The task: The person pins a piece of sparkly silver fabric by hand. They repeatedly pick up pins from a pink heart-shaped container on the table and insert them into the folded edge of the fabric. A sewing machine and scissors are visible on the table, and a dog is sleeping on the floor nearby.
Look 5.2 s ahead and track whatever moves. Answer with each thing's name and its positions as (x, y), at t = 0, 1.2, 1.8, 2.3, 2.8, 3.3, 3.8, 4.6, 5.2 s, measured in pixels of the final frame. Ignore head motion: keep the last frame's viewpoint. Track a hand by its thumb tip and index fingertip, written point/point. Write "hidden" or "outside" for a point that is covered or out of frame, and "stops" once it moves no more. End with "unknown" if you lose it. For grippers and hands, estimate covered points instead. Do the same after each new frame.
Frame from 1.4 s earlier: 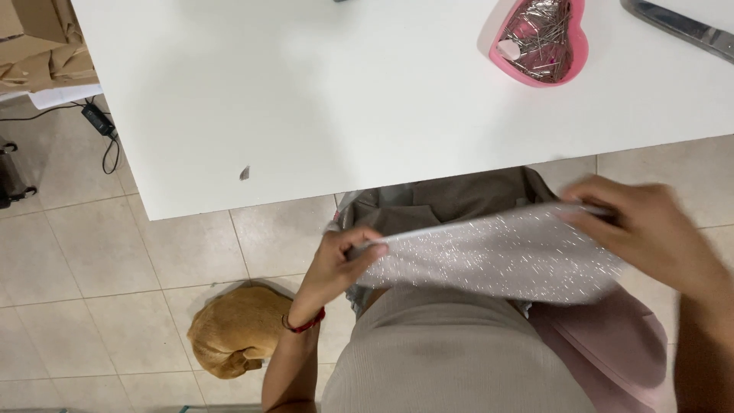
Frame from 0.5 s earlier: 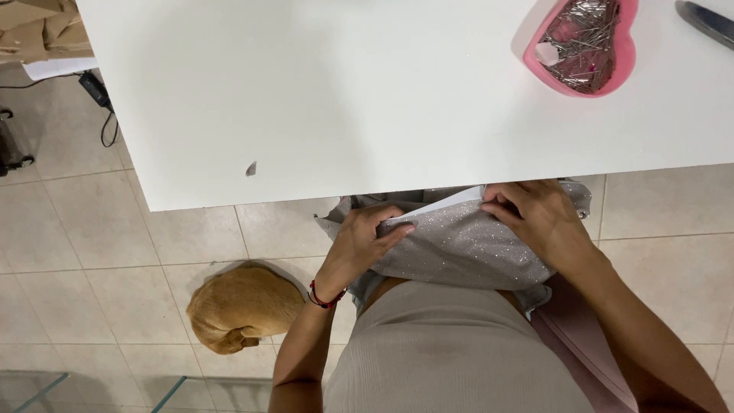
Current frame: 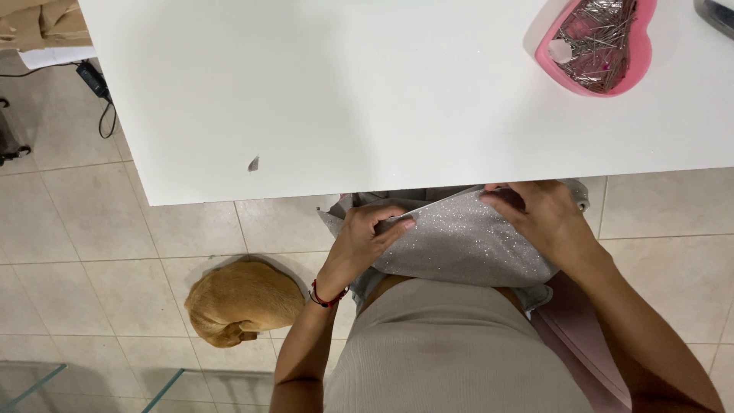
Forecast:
sparkly silver fabric: (459, 237) (455, 241) (482, 231) (479, 230) (479, 230) (461, 234) (451, 228) (508, 219) (505, 215)
metal sewing pin: hidden hidden hidden (591, 33) (599, 38) (478, 159) (464, 228) (438, 222) (435, 218)
left hand: (415, 225)/(413, 228) (435, 216)/(434, 208) (436, 214)/(436, 207) (435, 214)/(434, 208) (434, 213)/(433, 209) (430, 213)/(433, 206) (429, 211)/(437, 212) (439, 214)/(445, 211) (430, 211)/(429, 196)
right hand: (485, 189)/(502, 193) (466, 199)/(459, 190) (594, 46)/(605, 18) (618, 18)/(606, 35) (621, 39)/(618, 35) (484, 162)/(486, 155) (465, 232)/(471, 224) (438, 231)/(446, 228) (437, 227)/(440, 227)

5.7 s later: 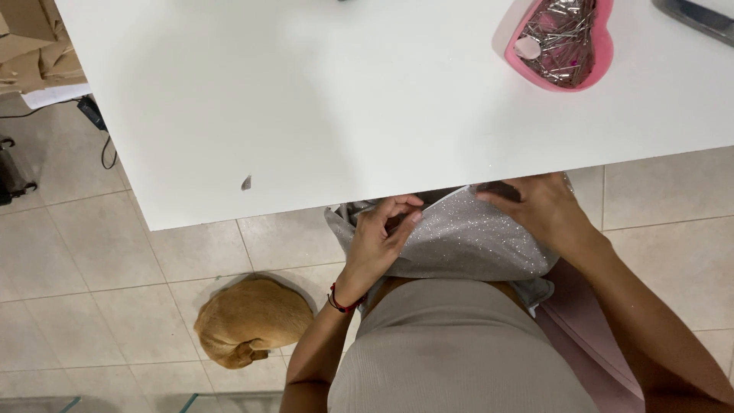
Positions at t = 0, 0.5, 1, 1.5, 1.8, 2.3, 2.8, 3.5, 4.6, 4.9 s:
sparkly silver fabric: (459, 235) (445, 242) (438, 238) (456, 239) (456, 239) (424, 237) (458, 243) (452, 241) (449, 248) (448, 248)
left hand: (420, 213)/(421, 201) (425, 244)/(426, 214) (341, 235)/(338, 229) (324, 222)/(320, 212) (319, 224)/(313, 221) (315, 247)/(318, 241) (450, 237)/(451, 234) (437, 233)/(444, 226) (434, 241)/(447, 223) (435, 244)/(445, 223)
right hand: (493, 188)/(507, 192) (457, 235)/(453, 228) (546, 272)/(545, 261) (593, 244)/(590, 237) (599, 228)/(602, 223) (476, 241)/(477, 233) (482, 236)/(483, 214) (466, 222)/(460, 207) (462, 236)/(466, 229) (461, 229)/(464, 222)

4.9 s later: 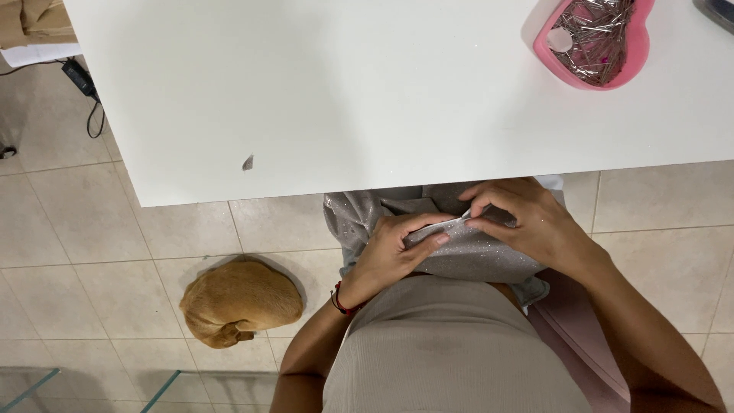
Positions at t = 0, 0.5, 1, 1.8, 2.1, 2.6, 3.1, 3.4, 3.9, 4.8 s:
sparkly silver fabric: (456, 243) (456, 243) (456, 245) (462, 243) (463, 242) (476, 230) stops
metal sewing pin: hidden hidden hidden hidden hidden hidden (599, 27) (591, 36) (524, 115) (497, 130)
left hand: (444, 238)/(456, 218) (443, 234)/(451, 225) (445, 229)/(450, 225) (450, 228)/(449, 233) (460, 227)/(455, 222) (449, 218)/(445, 222) (451, 217)/(446, 222) (451, 217)/(442, 223) (451, 216)/(444, 224) (452, 218)/(449, 219)
right hand: (470, 225)/(473, 218) (475, 222)/(479, 216) (459, 228)/(459, 217) (472, 218)/(467, 217) (470, 217)/(465, 213) (608, 20)/(618, 3) (614, 25)/(615, 29) (617, 43)/(612, 39) (547, 104)/(536, 115) (518, 122)/(507, 123)

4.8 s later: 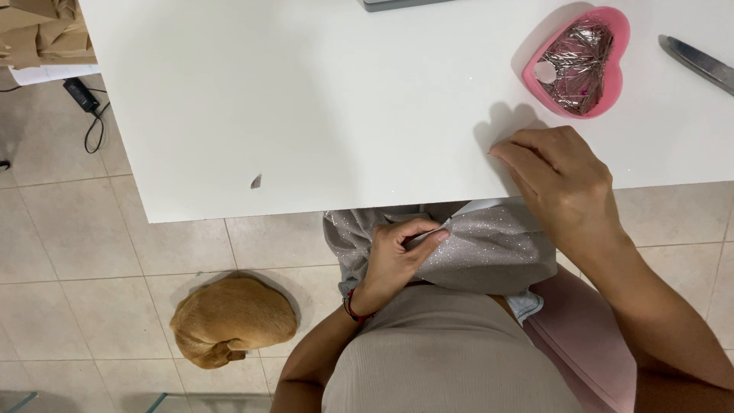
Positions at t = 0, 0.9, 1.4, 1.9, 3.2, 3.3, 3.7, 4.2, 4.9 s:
sparkly silver fabric: (468, 249) (466, 246) (481, 237) (480, 240) (475, 245) (476, 246) (460, 248) (499, 222) (515, 227)
metal sewing pin: hidden hidden hidden hidden (587, 70) (592, 69) (492, 236) (447, 238) (444, 240)
left hand: (448, 235)/(446, 235) (444, 237)/(445, 233) (440, 232)/(443, 225) (457, 230)/(461, 225) (453, 235)/(455, 233) (453, 235)/(455, 233) (446, 232)/(448, 228) (442, 228)/(448, 223) (446, 234)/(450, 229)
right hand: (509, 146)/(499, 146) (609, 166)/(618, 184) unknown

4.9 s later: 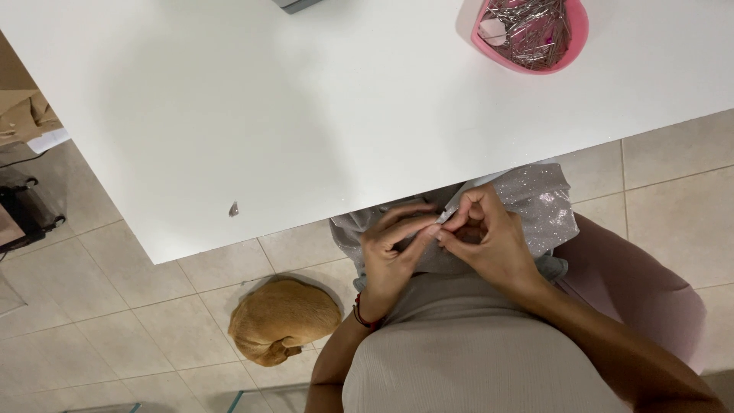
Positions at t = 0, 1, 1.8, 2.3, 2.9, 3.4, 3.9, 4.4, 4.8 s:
sparkly silver fabric: (510, 201) (457, 242) (460, 241) (459, 241) (458, 239) (457, 238) (471, 224) stops
metal sewing pin: hidden hidden hidden hidden hidden hidden hidden (535, 11) (567, 45)
left hand: (436, 223)/(438, 217) (434, 229)/(429, 211) (451, 222)/(450, 221) (449, 223)/(447, 217) (446, 219)/(447, 217) stops
right hand: (438, 234)/(459, 215) (461, 230)/(456, 188) (462, 222)/(458, 201) (462, 216)/(459, 209) (458, 214)/(455, 207) (456, 213)/(452, 207) outside outside/(553, 8) (587, 32)/(588, 47)

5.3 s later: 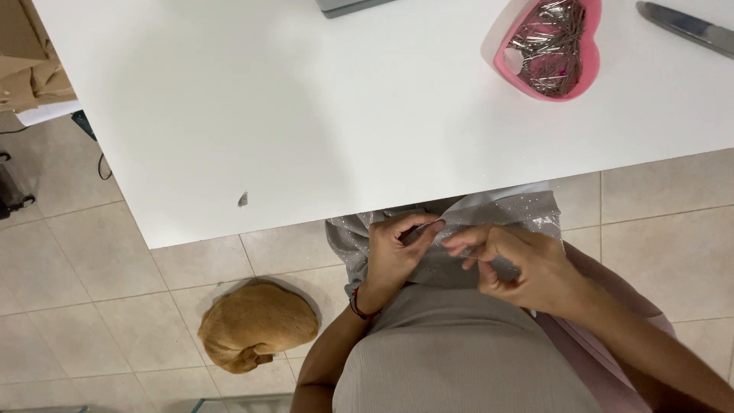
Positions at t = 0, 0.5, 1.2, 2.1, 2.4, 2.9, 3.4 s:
sparkly silver fabric: (459, 224) (471, 214) (450, 247) (446, 250) (448, 253) (455, 259) (466, 260)
metal sewing pin: (444, 243) (451, 245) (447, 228) (444, 232) (446, 233) hidden hidden
left hand: (441, 225)/(442, 222) (442, 222)/(444, 217) (442, 220)/(445, 217) (442, 223)/(438, 204) (442, 226)/(435, 208) (457, 243)/(455, 221) (398, 281)/(370, 270)
right hand: (484, 265)/(488, 269) (457, 253)/(458, 247) (450, 235)/(453, 229) (446, 234)/(458, 225) (448, 237)/(471, 233) (459, 244)/(456, 233) (594, 344)/(593, 318)

